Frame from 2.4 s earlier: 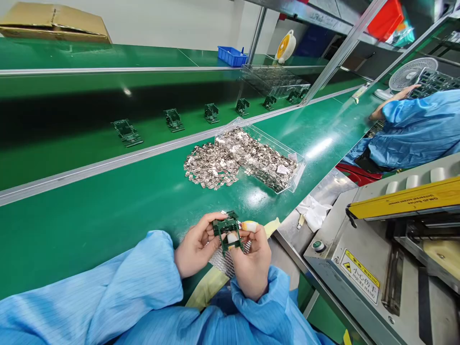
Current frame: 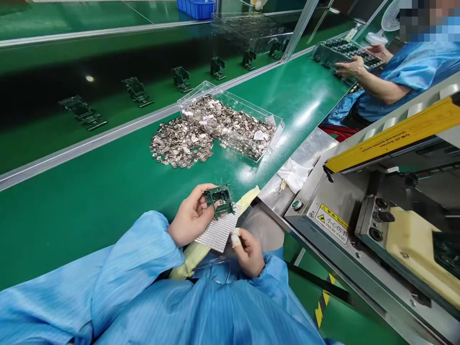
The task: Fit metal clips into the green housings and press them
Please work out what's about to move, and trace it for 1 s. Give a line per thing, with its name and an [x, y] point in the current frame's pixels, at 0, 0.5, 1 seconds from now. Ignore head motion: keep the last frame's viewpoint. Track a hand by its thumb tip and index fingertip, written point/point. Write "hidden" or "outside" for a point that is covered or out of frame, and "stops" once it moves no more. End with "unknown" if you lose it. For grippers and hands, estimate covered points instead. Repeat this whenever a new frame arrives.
right hand: [232, 238]/[230, 243] [252, 230]/[253, 229] [230, 213]/[228, 207]

